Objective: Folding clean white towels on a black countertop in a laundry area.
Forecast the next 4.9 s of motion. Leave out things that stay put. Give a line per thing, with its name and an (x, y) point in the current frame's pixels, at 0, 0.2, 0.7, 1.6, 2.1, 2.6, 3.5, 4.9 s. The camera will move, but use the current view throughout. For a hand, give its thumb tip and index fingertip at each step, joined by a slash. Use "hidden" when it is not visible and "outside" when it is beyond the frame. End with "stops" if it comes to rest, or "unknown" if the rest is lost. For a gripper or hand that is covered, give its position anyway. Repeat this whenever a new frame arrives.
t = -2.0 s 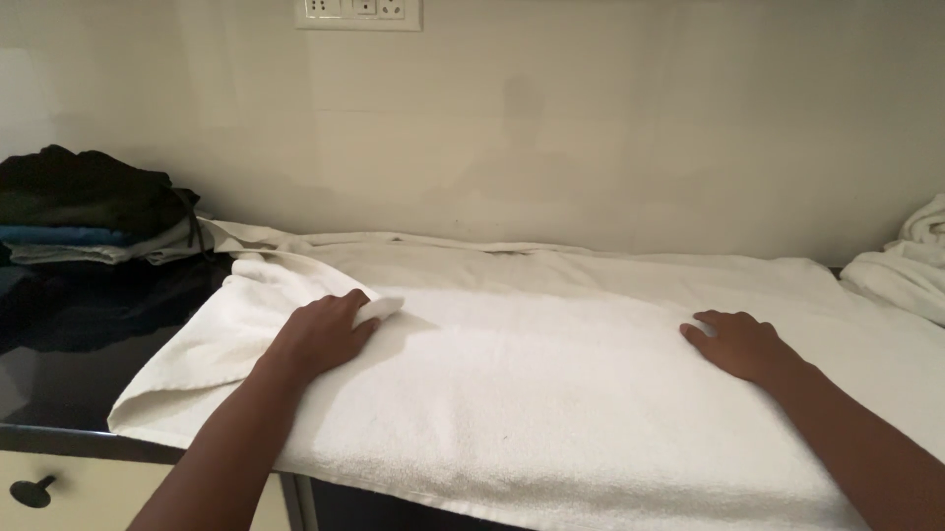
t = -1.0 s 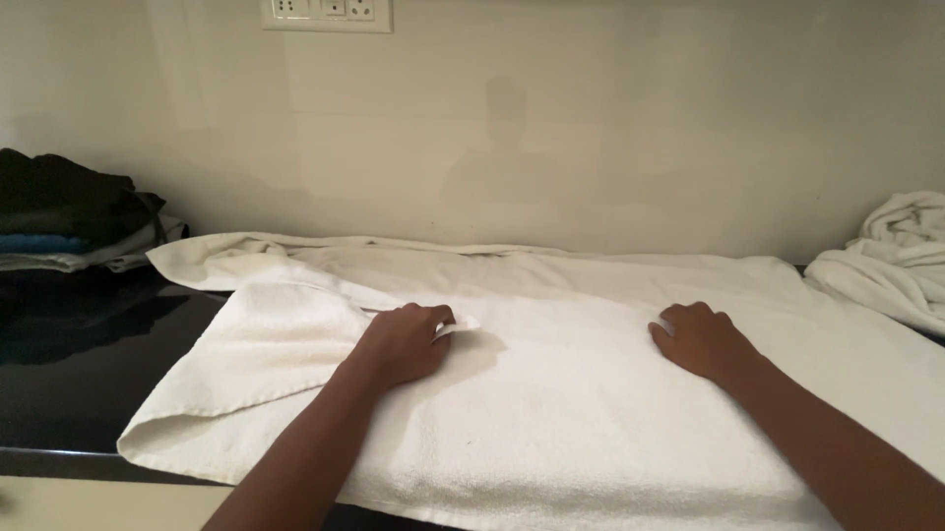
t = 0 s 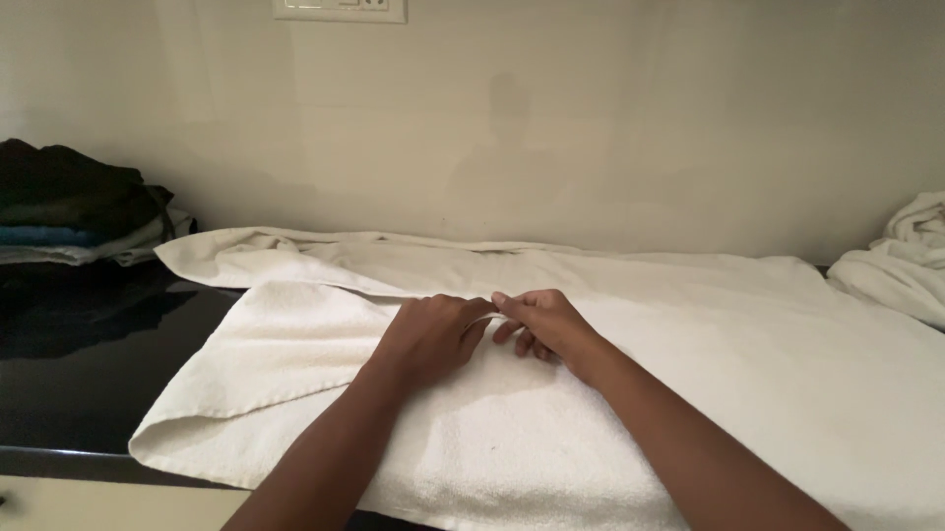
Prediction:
large white towel: (554, 376) (552, 378) (554, 378) (562, 382) (565, 381) (567, 383) (569, 385) (580, 387)
left hand: (482, 327)/(483, 322) (478, 337)/(477, 307) (318, 364)/(324, 349) (276, 391)/(264, 363) (258, 391)/(254, 354) (270, 403)/(276, 357) (293, 407)/(297, 378) (276, 400)/(274, 369)
right hand: (496, 298)/(501, 324) (501, 302)/(498, 292) (566, 270)/(568, 264) (507, 295)/(527, 334) (550, 288)/(550, 297) (608, 320)/(611, 345) (632, 327)/(632, 356) (682, 359)/(684, 384)

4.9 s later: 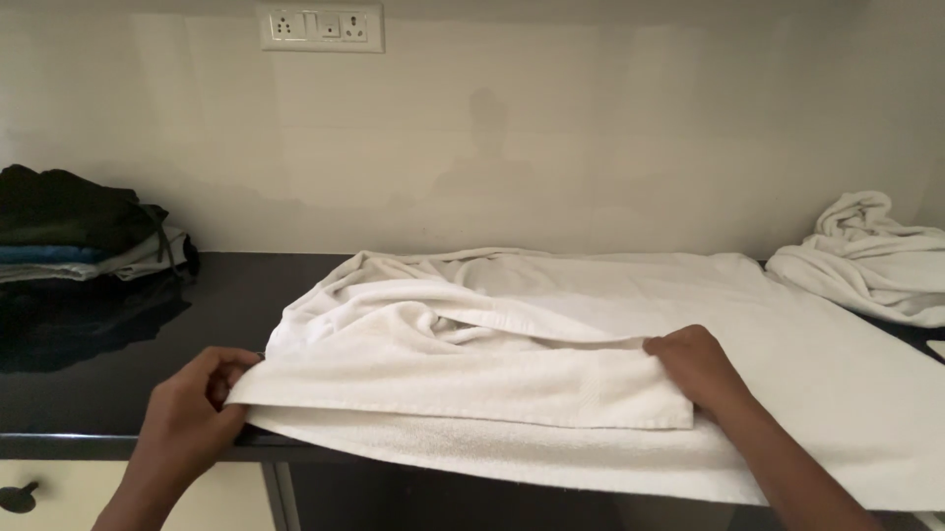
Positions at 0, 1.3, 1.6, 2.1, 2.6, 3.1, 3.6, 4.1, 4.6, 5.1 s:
large white towel: (554, 369) (551, 366) (556, 377) (556, 368) (555, 373) (560, 358) (566, 347) (567, 367) stops
left hand: (252, 396)/(249, 365) (435, 348)/(452, 321) (496, 355)/(500, 331) (473, 313)/(482, 305) (340, 268)/(359, 251) (378, 209)/(353, 197) (527, 245)/(506, 184) (488, 343)/(461, 321) (368, 348)/(332, 356) (349, 346)/(321, 378)
right hand: (650, 337)/(653, 361) (576, 362)/(596, 337) (514, 356)/(524, 345) (526, 314)/(532, 325) (543, 297)/(551, 311) (557, 289)/(567, 303) (613, 283)/(616, 300) (600, 328)/(613, 332) (627, 274)/(615, 296) (643, 290)/(629, 305)

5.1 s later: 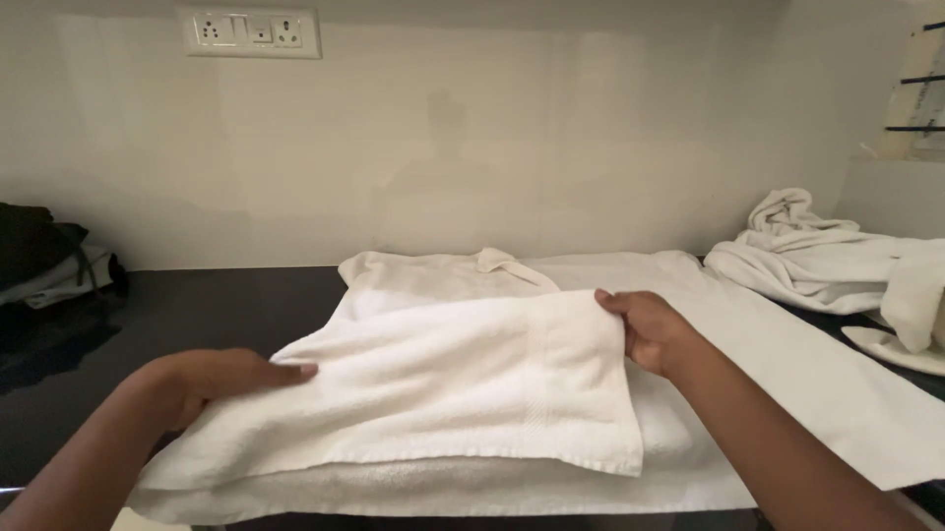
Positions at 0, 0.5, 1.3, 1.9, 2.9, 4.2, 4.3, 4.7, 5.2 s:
large white towel: (529, 372) (533, 375) (510, 374) (527, 344) (551, 371) (497, 387) stops
left hand: (310, 364)/(280, 400) (300, 391)/(257, 401) (611, 405)/(575, 416) (572, 379)/(552, 393) (541, 358)/(548, 376) (538, 352)/(524, 325) (534, 365)/(524, 323) (544, 369)/(498, 325) (530, 337)/(517, 337)
right hand: (597, 292)/(585, 307) (582, 332)/(580, 333) (591, 345)/(599, 361) (789, 369)/(819, 369) (798, 346)/(821, 343) (552, 356)/(545, 353) (551, 358)/(546, 355) (562, 352)/(547, 356) (552, 358)/(548, 346)

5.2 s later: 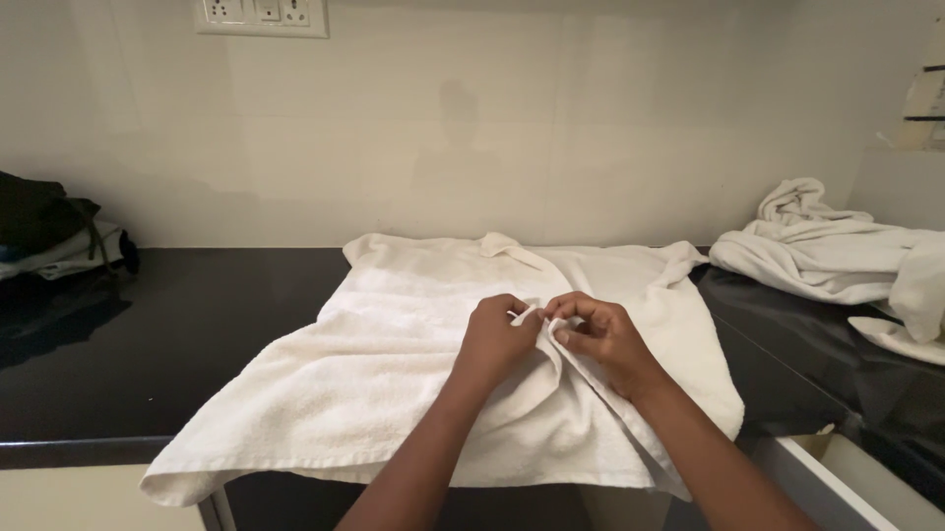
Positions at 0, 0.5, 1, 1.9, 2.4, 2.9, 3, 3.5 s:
left hand: (537, 316)/(524, 316) (549, 334)/(552, 344) (550, 333)/(559, 338) (562, 336)/(548, 331) (562, 348)/(541, 350) (559, 352)/(541, 347) (560, 347)/(543, 343) (563, 348)/(558, 348)
right hand: (559, 338)/(555, 326) (559, 329)/(552, 328) (560, 335)/(571, 341) (562, 339)/(561, 340) (568, 353)/(562, 344) (566, 360)/(566, 347) (566, 360)/(564, 352) (562, 360)/(568, 356)

